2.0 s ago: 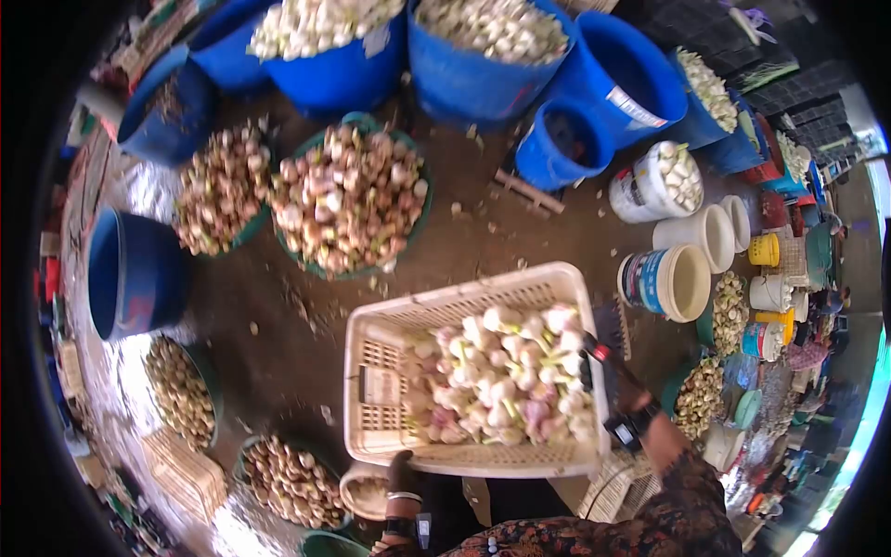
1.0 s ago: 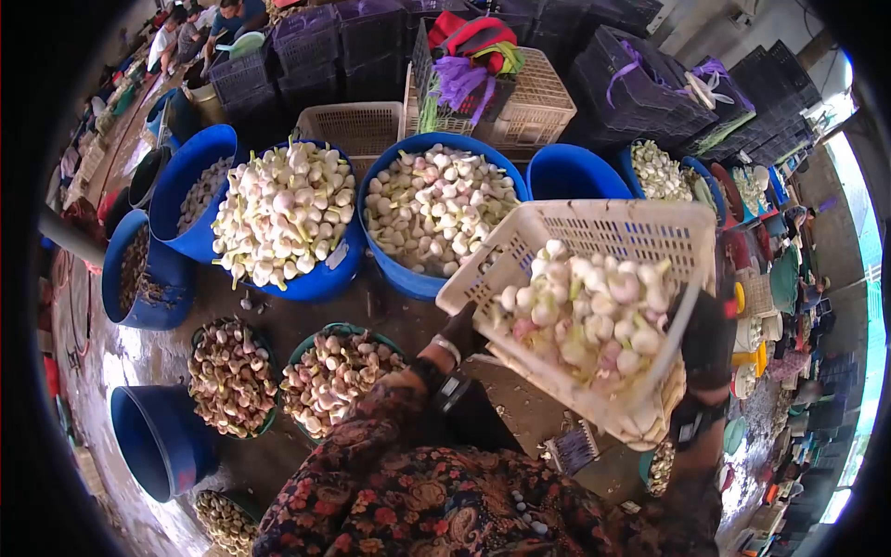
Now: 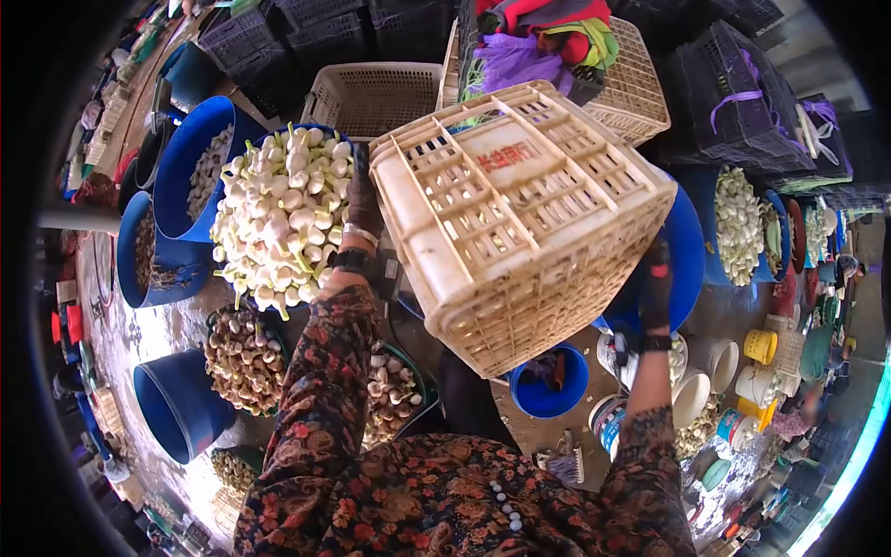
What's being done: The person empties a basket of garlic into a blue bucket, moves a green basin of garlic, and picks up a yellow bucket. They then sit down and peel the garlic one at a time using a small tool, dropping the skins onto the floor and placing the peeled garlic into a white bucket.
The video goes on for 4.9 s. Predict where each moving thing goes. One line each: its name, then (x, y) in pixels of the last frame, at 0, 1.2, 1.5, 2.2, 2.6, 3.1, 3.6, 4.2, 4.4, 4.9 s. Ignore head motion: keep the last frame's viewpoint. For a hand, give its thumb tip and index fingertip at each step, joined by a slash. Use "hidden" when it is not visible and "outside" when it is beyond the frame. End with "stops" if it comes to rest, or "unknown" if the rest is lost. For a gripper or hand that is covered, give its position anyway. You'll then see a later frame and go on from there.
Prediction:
beige plastic crate: (518, 223) (463, 212) (453, 209) (295, 487) (312, 532) (310, 533) (297, 489) (309, 489) (316, 495) (333, 495)
left hand: (356, 152)/(383, 149) (318, 295)/(340, 276) (308, 335)/(325, 310) outside outside outside (278, 551)/outside (344, 548)/(339, 549) (344, 522)/(340, 521) (386, 436)/(383, 434)
right hand: (663, 252)/(658, 235) (478, 74)/(470, 59) (362, 69)/(388, 26) unknown

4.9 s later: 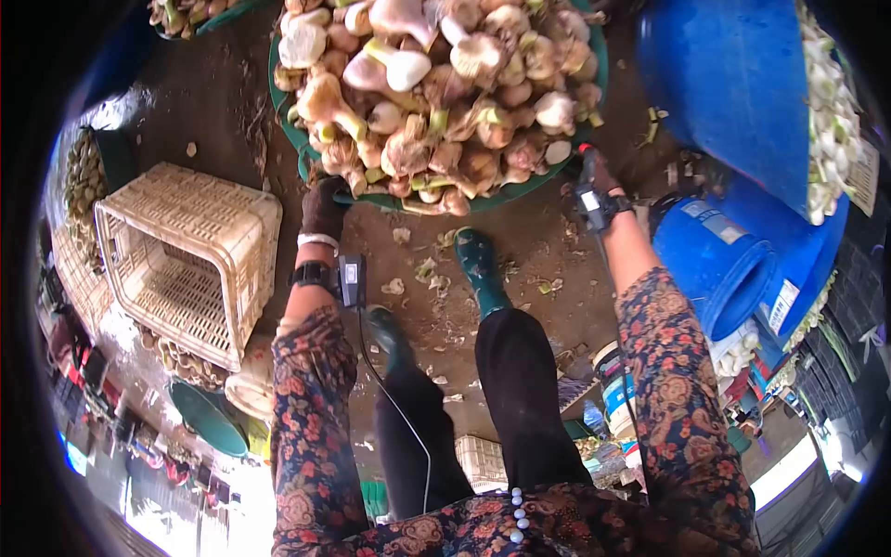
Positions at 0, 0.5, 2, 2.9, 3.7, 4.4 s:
beige plastic crate: (188, 262) (188, 262) (188, 262) (197, 259) (384, 164) (494, 205)
green basin of unpeeled garlic: (439, 91) (438, 104) (424, 325) (436, 353) stops
left hand: (349, 194)/(346, 185) (341, 177)/(344, 177) (391, 411)/(387, 403) (239, 312)/(226, 310) (514, 257)/(490, 232) (307, 452)/(296, 469)
right hand: (574, 153)/(570, 149) (580, 134)/(575, 132) (523, 364)/(521, 364) (651, 334)/(649, 329) (783, 334)/(792, 313) (657, 354)/(662, 339)

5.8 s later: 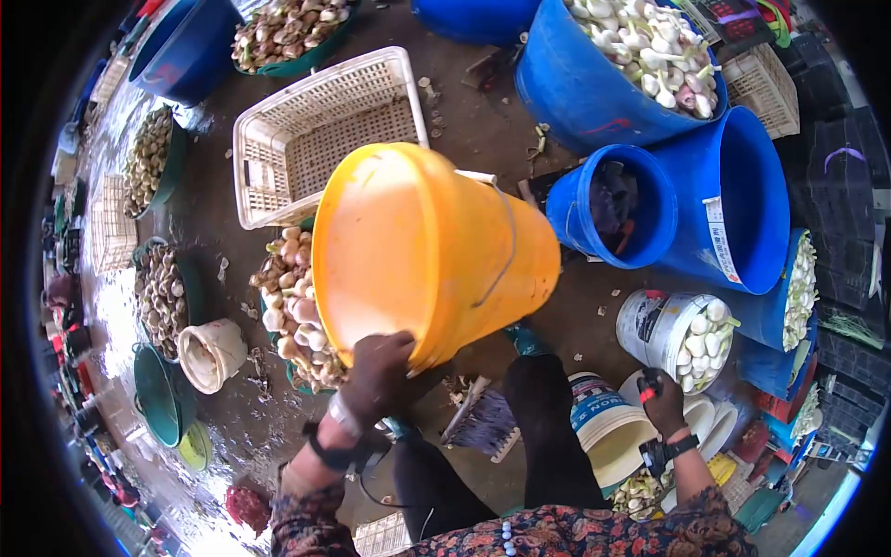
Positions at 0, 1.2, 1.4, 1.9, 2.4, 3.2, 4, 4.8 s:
yellow bucket: (425, 258) (479, 254) stops
small low stool with dark seat: (482, 421) (455, 424) (481, 433) (451, 446) (450, 437) stops
left hand: (441, 372)/(433, 352) (406, 419)/(397, 411) (414, 429)/(408, 421) (382, 412)/(375, 401) (358, 409)/(351, 401) (415, 495)/(405, 488) (437, 422)/(439, 412) (436, 414)/(419, 403)
right hand: (642, 385)/(648, 374) (456, 418)/(450, 405) (458, 416)/(450, 406) (446, 441)/(451, 432) (399, 421)/(399, 416) (495, 466)/(498, 449) (428, 400)/(428, 400) (428, 400)/(428, 401)

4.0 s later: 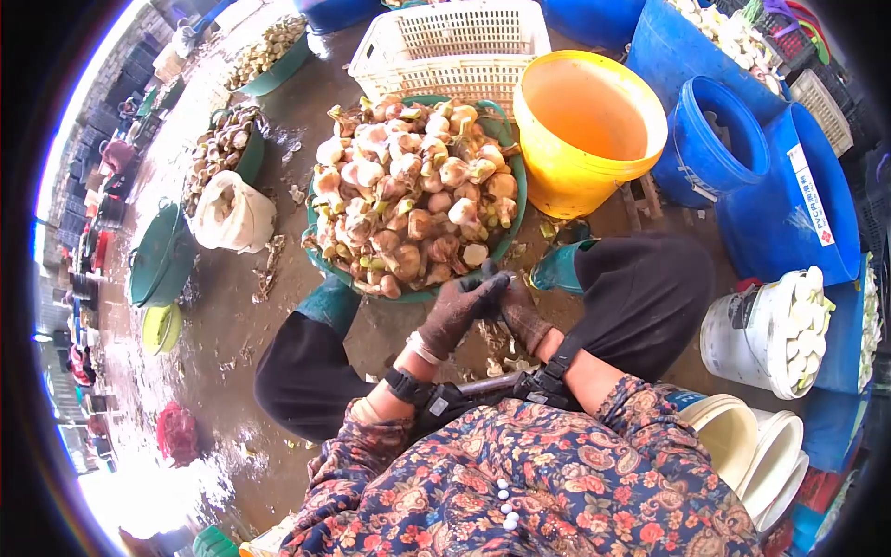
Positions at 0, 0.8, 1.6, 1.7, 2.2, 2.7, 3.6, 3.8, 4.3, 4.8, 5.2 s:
garlic bulb: hidden (477, 269) (458, 274) (456, 275) (444, 279) (479, 269) (586, 97) hidden hidden hidden hidden
garlic bulb: hidden hidden hidden hidden hidden hidden (466, 248) (469, 262) (453, 274) (457, 281) (455, 275)
left hand: (497, 277)/(499, 279) (493, 285)/(475, 253) (468, 305)/(459, 280) (464, 304)/(461, 291) (444, 301)/(441, 279) (436, 317)/(440, 319) (469, 260)/(460, 232) (485, 278)/(472, 238) (461, 289)/(461, 263) (464, 301)/(461, 277) (464, 283)/(440, 247)
right hand: (486, 263)/(483, 278) (492, 248)/(487, 263) (472, 266)/(472, 289) (468, 275)/(469, 283) (469, 276)/(453, 265) (496, 247)/(494, 253) (500, 232)/(491, 247) (483, 245)/(480, 249) (478, 258)/(471, 265) (469, 276)/(474, 281) (471, 256)/(469, 280)

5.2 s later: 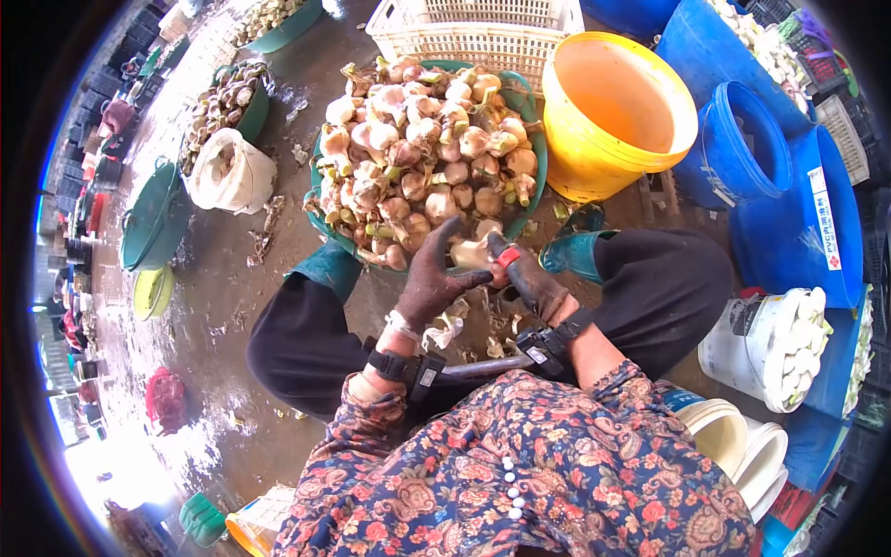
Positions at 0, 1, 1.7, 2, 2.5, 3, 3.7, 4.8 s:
garlic bulb: (473, 253) (489, 247) (485, 255) (480, 259) (492, 249) (479, 255) (481, 253) (489, 237)
left hand: (483, 264)/(460, 223) (453, 296)/(457, 287) (471, 301)/(466, 291) (470, 265)/(461, 259) (475, 291)/(470, 293) (466, 268)/(464, 268) (460, 265)/(455, 274) (449, 261)/(438, 250)
right hand: (493, 235)/(487, 260) (516, 228)/(508, 232) (500, 225)/(512, 239) (493, 230)/(507, 243) (504, 220)/(511, 235) (490, 238)/(499, 250) (482, 261)/(495, 250) (518, 230)/(500, 252)

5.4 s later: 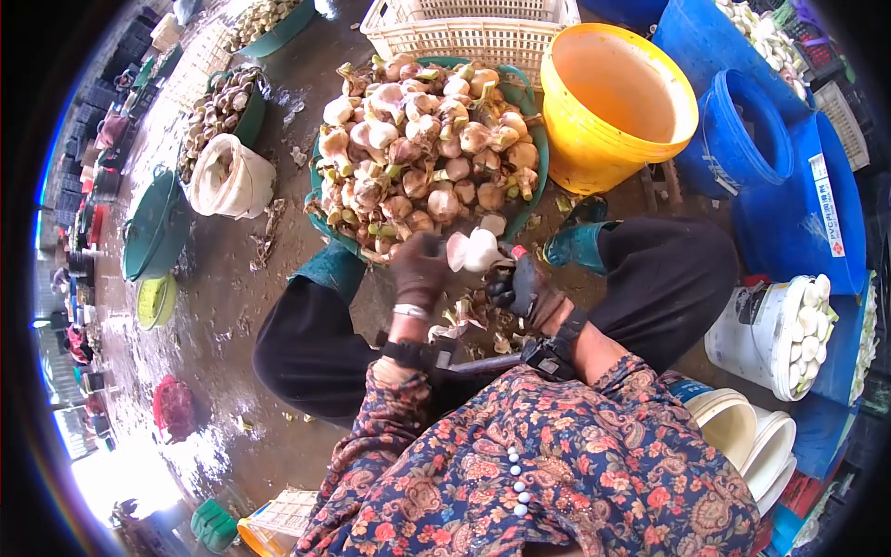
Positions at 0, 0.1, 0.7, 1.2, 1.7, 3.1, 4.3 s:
garlic bulb: (479, 251) (483, 249) (482, 254) (471, 298) (469, 297) hidden hidden
garlic bulb: hidden hidden hidden hidden hidden (474, 250) (463, 270)
left hand: (446, 249)/(436, 245) (428, 255)/(415, 251) (434, 280)/(431, 256) (452, 318)/(443, 305) (448, 315)/(442, 297) (487, 273)/(471, 250) (436, 262)/(444, 256)
right hand: (504, 240)/(494, 258) (508, 238)/(502, 256) (499, 246)/(470, 249) (469, 276)/(462, 258) (460, 280)/(451, 259) (498, 238)/(483, 258) (466, 303)/(476, 250)

